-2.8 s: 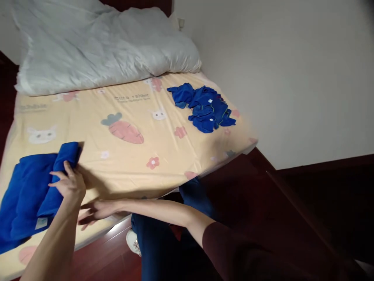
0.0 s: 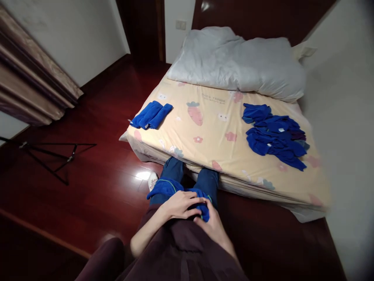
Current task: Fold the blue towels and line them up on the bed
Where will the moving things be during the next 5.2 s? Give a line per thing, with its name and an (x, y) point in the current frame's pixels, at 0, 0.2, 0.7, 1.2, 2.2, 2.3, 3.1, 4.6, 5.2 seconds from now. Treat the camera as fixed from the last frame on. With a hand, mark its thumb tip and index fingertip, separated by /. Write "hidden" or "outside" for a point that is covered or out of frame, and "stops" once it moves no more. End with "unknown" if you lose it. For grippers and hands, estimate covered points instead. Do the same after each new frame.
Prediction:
blue towel with green trim: (172, 192) (183, 196) (183, 192) (190, 189) (189, 194) (186, 195) (182, 190) (206, 157) (212, 147)
left hand: (198, 211)/(203, 204) (190, 210)/(199, 206) (190, 190)/(194, 187) (178, 184)/(187, 181) (144, 188)/(149, 187) (133, 186)/(140, 183) (130, 173)/(129, 172) (151, 115)/(150, 114) (151, 112)/(149, 113)
right hand: (194, 215)/(198, 199) (199, 219)/(200, 212) (196, 195)/(191, 187) (209, 193)/(205, 194) (242, 213)/(237, 210) (246, 218)/(243, 215) (252, 204)/(249, 202) (304, 162)/(304, 162) (306, 164)/(306, 166)

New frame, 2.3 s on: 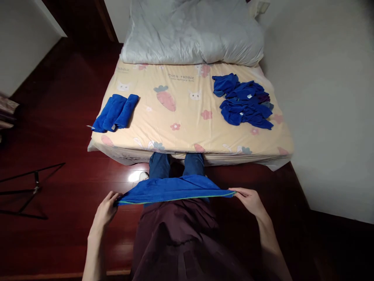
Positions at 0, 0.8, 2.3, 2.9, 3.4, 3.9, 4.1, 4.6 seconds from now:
blue towel with green trim: (175, 190) (169, 187) (180, 149) (184, 137) (181, 135) (180, 127) (178, 126) (176, 124)
left hand: (115, 202)/(123, 195) (103, 192)/(103, 190) (99, 119)/(99, 118) (98, 115)/(99, 116) (132, 112)/(129, 116) (138, 95)/(137, 98) (135, 95)/(134, 98) (158, 109)/(154, 103)
right hand: (232, 192)/(229, 189) (235, 177)/(232, 176) (270, 128)/(270, 127) (272, 130)/(272, 130) (233, 116)/(233, 119) (221, 101)/(221, 104) (219, 100)/(218, 101) (194, 109)/(196, 104)

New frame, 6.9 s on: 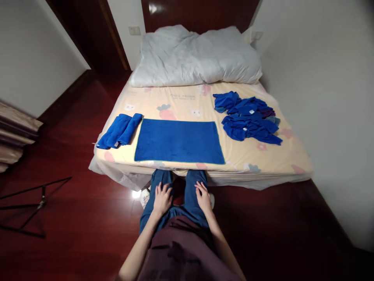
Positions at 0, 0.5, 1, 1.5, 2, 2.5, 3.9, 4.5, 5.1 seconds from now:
blue towel with green trim: (179, 141) (179, 141) (179, 141) (178, 141) (175, 140) (174, 141) (166, 115) (171, 139) (179, 173)
left hand: (172, 192)/(173, 187) (183, 170)/(182, 166) (180, 162)/(182, 160) (180, 162)/(181, 160) (181, 163)/(181, 162) (181, 163)/(182, 163) (103, 85)/(105, 91) (102, 121)/(101, 120) (133, 145)/(130, 145)
right hand: (196, 191)/(192, 188) (196, 189)/(194, 184) (197, 189)/(194, 184) (195, 185)/(193, 184) (185, 124)/(183, 124) (181, 121)/(182, 122) (225, 89)/(226, 85) (239, 134)/(241, 127) (233, 156)/(236, 151)

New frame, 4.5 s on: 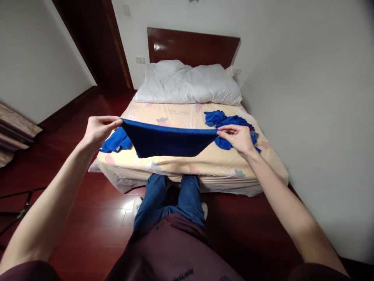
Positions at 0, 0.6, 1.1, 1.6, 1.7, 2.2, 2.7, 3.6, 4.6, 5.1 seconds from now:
blue towel with green trim: (169, 140) (173, 167) (173, 120) (171, 147) (170, 147) (170, 149) (170, 149) (172, 150) (173, 145) (173, 144)
left hand: (123, 119)/(120, 120) (140, 141)/(137, 142) unknown
right hand: (217, 133)/(218, 129) (216, 152)/(219, 150) (207, 124)/(209, 123) (190, 162)/(192, 162) (190, 161)/(193, 161) (191, 167)/(193, 166) (189, 149)/(191, 152) (191, 136)/(193, 139) (191, 128)/(192, 130) (182, 139)/(183, 135)

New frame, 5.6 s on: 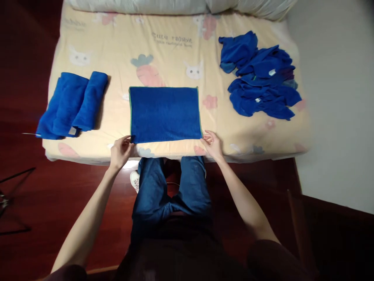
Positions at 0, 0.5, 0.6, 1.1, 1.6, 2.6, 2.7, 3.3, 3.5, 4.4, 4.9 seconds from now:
blue towel with green trim: (165, 114) (164, 116) (165, 115) (165, 116) (164, 118) (164, 118) (164, 118) (164, 118) (164, 118) (164, 126) (165, 125)
left hand: (134, 144)/(131, 137) (130, 144)/(127, 138) (130, 144)/(128, 139) (129, 144)/(131, 139) (151, 126)/(148, 114) (144, 147)/(136, 134) (141, 151)/(133, 137) (128, 155)/(126, 149) (130, 146)/(127, 141) (128, 151)/(132, 147) (132, 157)/(134, 152)
right hand: (201, 139)/(204, 131) (199, 141)/(202, 133) (199, 140)/(202, 133) (201, 138)/(201, 132) (174, 123)/(177, 112) (190, 139)/(194, 127) (192, 142)/(197, 130) (206, 144)/(206, 140) (205, 140)/(205, 141) (200, 146)/(199, 144) (203, 151)/(197, 147)

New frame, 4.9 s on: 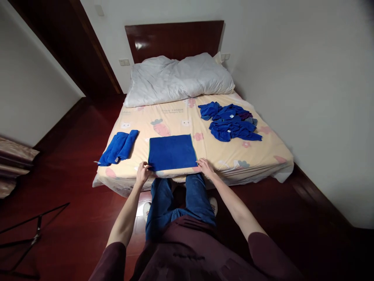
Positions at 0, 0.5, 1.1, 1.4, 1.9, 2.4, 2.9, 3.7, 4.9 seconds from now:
right hand: (199, 166)/(194, 163) (196, 166)/(191, 164) (198, 165)/(196, 163) (197, 160)/(197, 160) (196, 159)/(197, 161) (196, 158)/(197, 161) (196, 159)/(196, 160) (196, 159)/(197, 161) (196, 166)/(192, 160)

